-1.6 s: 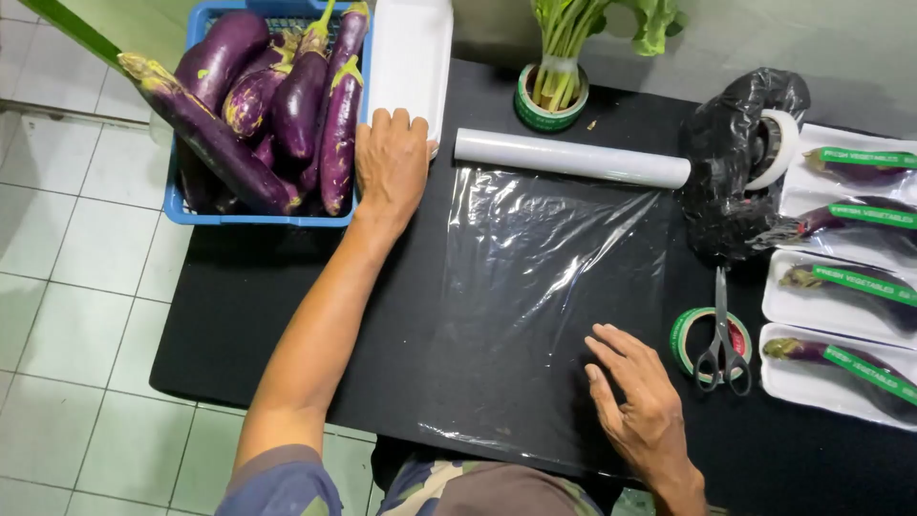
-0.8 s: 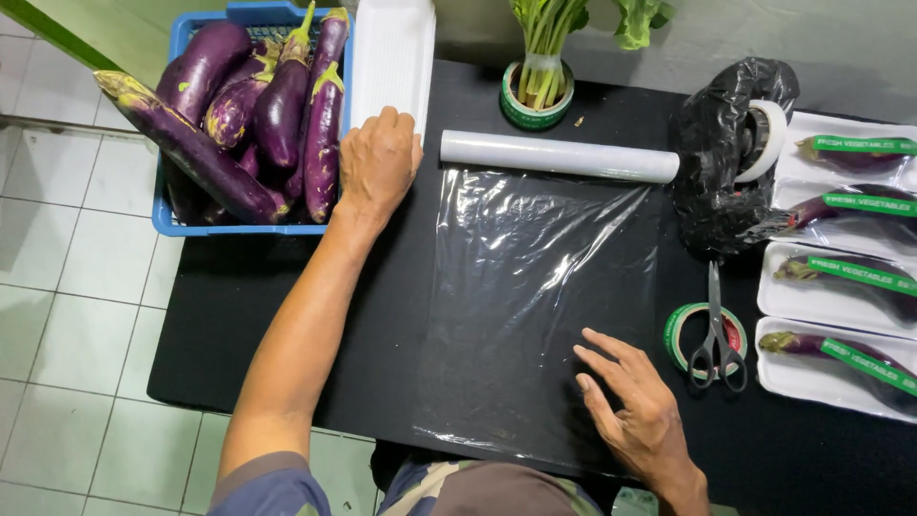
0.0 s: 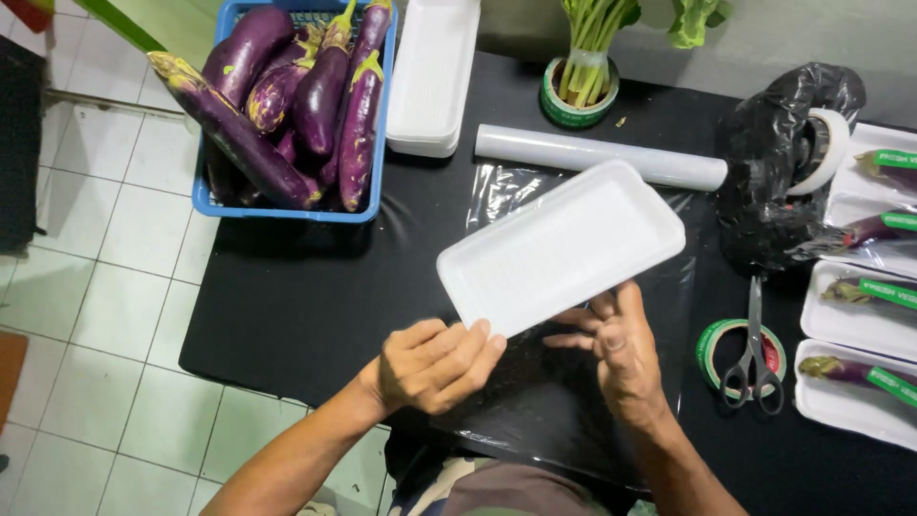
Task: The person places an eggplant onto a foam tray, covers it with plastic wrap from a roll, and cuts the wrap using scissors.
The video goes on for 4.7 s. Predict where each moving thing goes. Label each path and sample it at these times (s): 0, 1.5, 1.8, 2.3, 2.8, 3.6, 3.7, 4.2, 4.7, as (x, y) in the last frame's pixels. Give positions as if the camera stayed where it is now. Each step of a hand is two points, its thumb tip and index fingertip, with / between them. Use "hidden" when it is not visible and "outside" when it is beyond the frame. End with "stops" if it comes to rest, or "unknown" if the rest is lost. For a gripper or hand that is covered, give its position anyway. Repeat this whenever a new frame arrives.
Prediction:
white foam tray: (560, 248) (543, 284) (468, 272) (360, 308) (364, 304) (487, 309) (509, 308) (560, 307) (573, 306)
small purple eggplant: (358, 136) (530, 266) (453, 272) (353, 298) (359, 299) (492, 302) (515, 302) (568, 301) (577, 298)
clear plastic wrap sheet: (559, 351) (559, 351) (559, 351) (512, 326) (491, 323) (570, 317) (589, 316) (627, 309) (600, 306)
left hand: (496, 349)/(501, 345) (518, 312)/(480, 229) (450, 311)/(445, 279) (350, 333)/(328, 265) (366, 356)/(327, 281) (464, 352)/(479, 275) (482, 346)/(503, 275) (530, 341)/(561, 272) (517, 363)/(535, 276)
right hand: (615, 330)/(601, 259) (546, 296)/(542, 301) (549, 320)/(567, 286) (448, 426)/(454, 425) (449, 423)/(461, 430) (526, 447)/(528, 443) (532, 451)/(528, 447) (515, 462)/(514, 456) (489, 437)/(491, 443)

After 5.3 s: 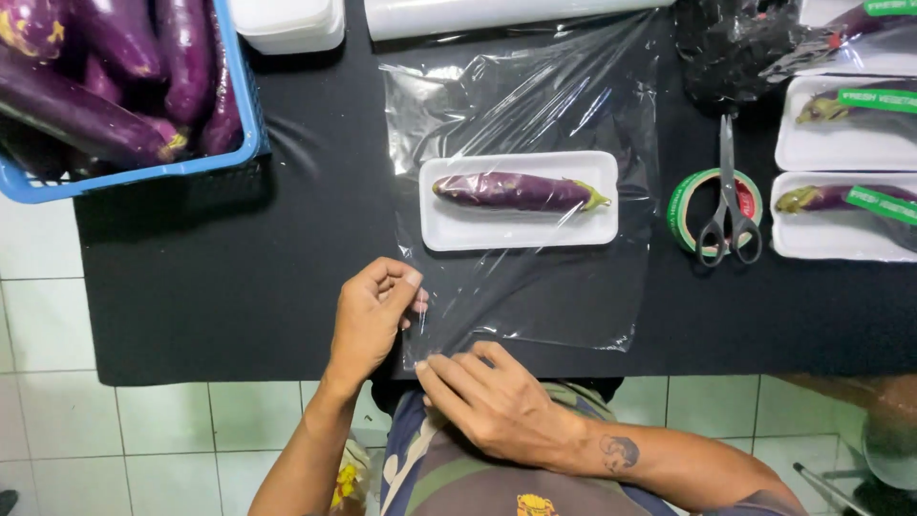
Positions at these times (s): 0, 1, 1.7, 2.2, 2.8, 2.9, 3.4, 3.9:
left hand: (416, 274)/(420, 286) (387, 279)/(393, 288) (401, 319)/(403, 329) (400, 327)/(410, 329) (380, 203)/(375, 175) (383, 191)/(378, 164) (401, 282)/(388, 290) (383, 288)/(381, 275)
right hand: (425, 397)/(423, 366) (721, 297)/(727, 308) (648, 338)/(651, 343) (638, 348)/(645, 352) (679, 230)/(677, 204) (670, 220)/(672, 190) (664, 237)/(671, 220) (660, 295)/(664, 289)

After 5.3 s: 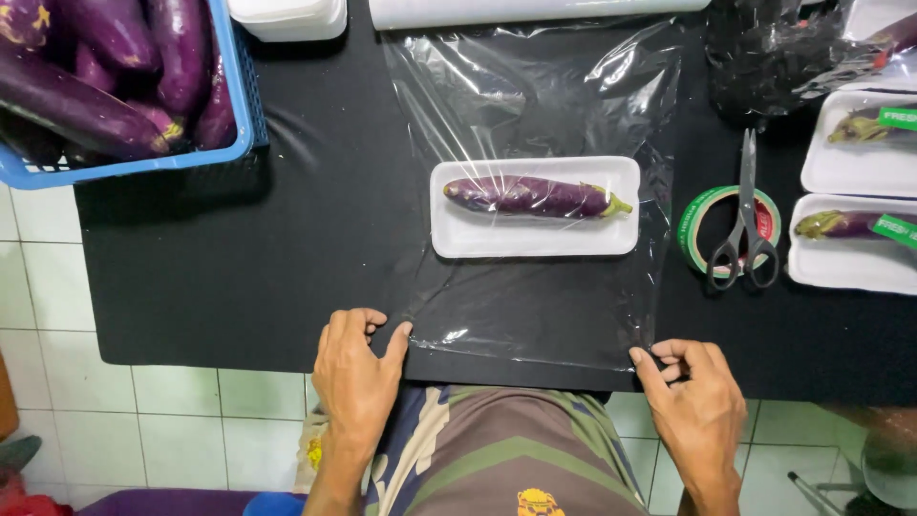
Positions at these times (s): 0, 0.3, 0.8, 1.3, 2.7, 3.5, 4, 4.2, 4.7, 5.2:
clear plastic wrap sheet: (533, 198) (535, 200) (537, 211) (533, 202) (543, 223) (542, 205) (533, 202) (532, 203) (536, 194) (531, 189)
left hand: (403, 328)/(381, 326) (394, 337)/(398, 342) (366, 363)/(361, 372) (392, 350)/(391, 354) (351, 343)/(317, 326) (387, 364)/(381, 347) (397, 351)/(395, 338) (396, 351)/(394, 334) (399, 318)/(389, 291) (474, 262)/(498, 178)
right hand: (640, 356)/(654, 356) (658, 346)/(659, 351) (756, 363)/(757, 364) (651, 358)/(660, 357) (820, 351)/(850, 360) (707, 378)/(725, 379) (665, 367)/(672, 364) (655, 359)/(661, 357) (734, 329)/(721, 306) (586, 260)/(589, 180)

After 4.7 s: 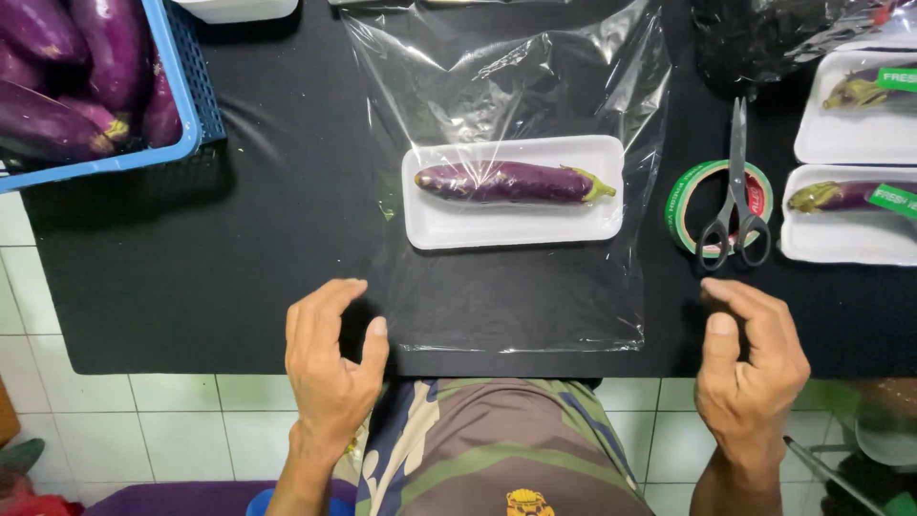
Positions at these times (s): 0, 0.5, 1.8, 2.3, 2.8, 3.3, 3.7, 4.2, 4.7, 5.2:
white foam tray: (513, 193) (517, 193) (527, 101) (526, 176) (505, 237) stops
small purple eggplant: (510, 182) (514, 181) (526, 77) (523, 154) (502, 226) stops
roll of plastic wrap: outside outside outside outside outside (502, 86) (502, 47) (512, 29) (526, 16) (524, 1)
clear plastic wrap sheet: (513, 179) (508, 174) (511, 72) (507, 92) (500, 173) (510, 174) stops
black-handled scissors: (736, 196) (736, 196) hidden hidden hidden (737, 195) (732, 195) (788, 192) (800, 163) (807, 134)
left hand: (374, 317)/(362, 290) (455, 252)/(472, 164) (413, 133)/(430, 49) (412, 152)/(448, 137) (414, 233)/(445, 218) (489, 128)/(499, 24) (542, 74)/outside (564, 58)/outside (583, 55)/outside (576, 41)/outside
right hand: (723, 313)/(711, 289) (570, 246)/(569, 162) (627, 137)/(597, 84) (609, 155)/(605, 124) (600, 220)/(574, 211) (719, 243)/(757, 202) (725, 247)/(754, 206) (782, 265)/(790, 193) (808, 234)/(789, 159) (827, 205)/(787, 140)

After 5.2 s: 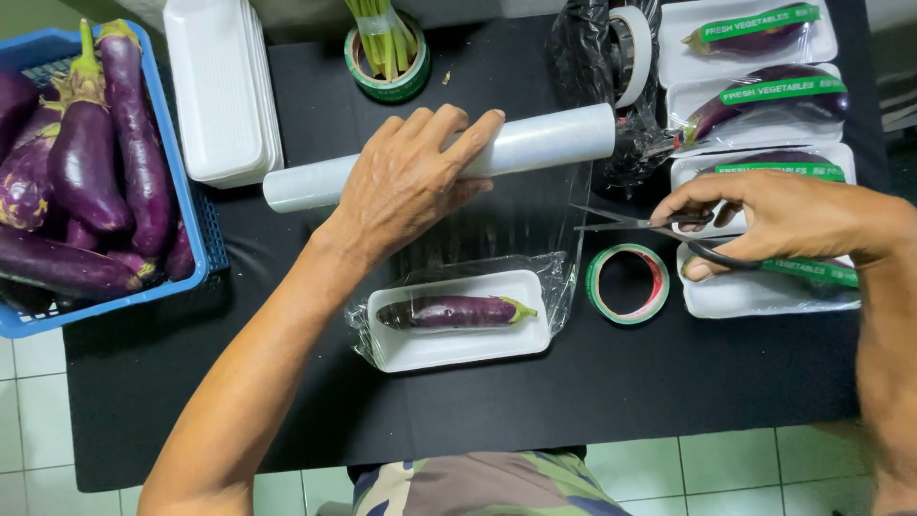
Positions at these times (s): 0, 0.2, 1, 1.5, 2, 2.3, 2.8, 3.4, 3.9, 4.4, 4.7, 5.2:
roll of plastic wrap: (438, 159) (438, 161) (439, 159) (438, 157) (440, 155) (439, 156) (442, 155) (448, 152) (455, 150) (466, 140) stops
black-handled scissors: (659, 225) (646, 227) (640, 224) (615, 223) (580, 226) (563, 226) (528, 228) (485, 230) (451, 240) (438, 255) (427, 256) (401, 252)
left hand: (477, 181)/(493, 117) (480, 183)/(497, 119) (480, 177)/(498, 117) (479, 175)/(496, 114) (482, 177)/(498, 115) (483, 176)/(496, 115) (487, 173)/(499, 113) (491, 167)/(498, 113) (494, 158)/(500, 112) (503, 151)/(507, 99) stops
right hand: (687, 275)/(655, 229) (681, 273)/(651, 229) (671, 271)/(641, 226) (654, 261)/(631, 235) (620, 264)/(594, 232) (604, 255)/(575, 226) (562, 270)/(542, 228) (515, 267)/(505, 224) (475, 275)/(469, 226) (451, 279)/(461, 223) (443, 273)/(479, 237) (415, 269)/(460, 243)

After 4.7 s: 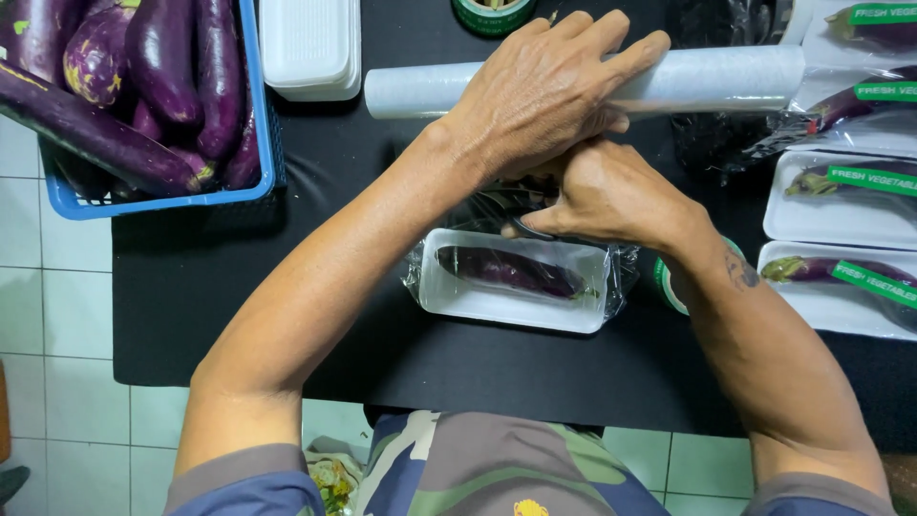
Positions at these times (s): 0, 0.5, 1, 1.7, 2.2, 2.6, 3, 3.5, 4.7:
roll of plastic wrap: (585, 86) (581, 87) (583, 85) (584, 68) (525, 94) (543, 106) (523, 106) (513, 82) (525, 55)
black-handled scissors: (513, 208) (486, 199) (417, 177) (425, 231) (714, 330) (729, 358) hidden hidden hidden
left hand: (615, 110)/(654, 43) (611, 115)/(652, 46) (617, 107)/(656, 40) (614, 110)/(657, 25) (585, 116)/(594, 71) (594, 127)/(613, 91) (572, 125)/(595, 89) (561, 105)/(578, 60) (398, 91)/(374, 67)
right hand: (519, 230)/(564, 198) (492, 221)/(542, 202) (458, 196)/(499, 192) (454, 256)/(482, 220) (700, 380)/(749, 352) (675, 243)/(694, 194) (614, 148)/(607, 152) (598, 140)/(600, 158) (622, 126)/(627, 152)

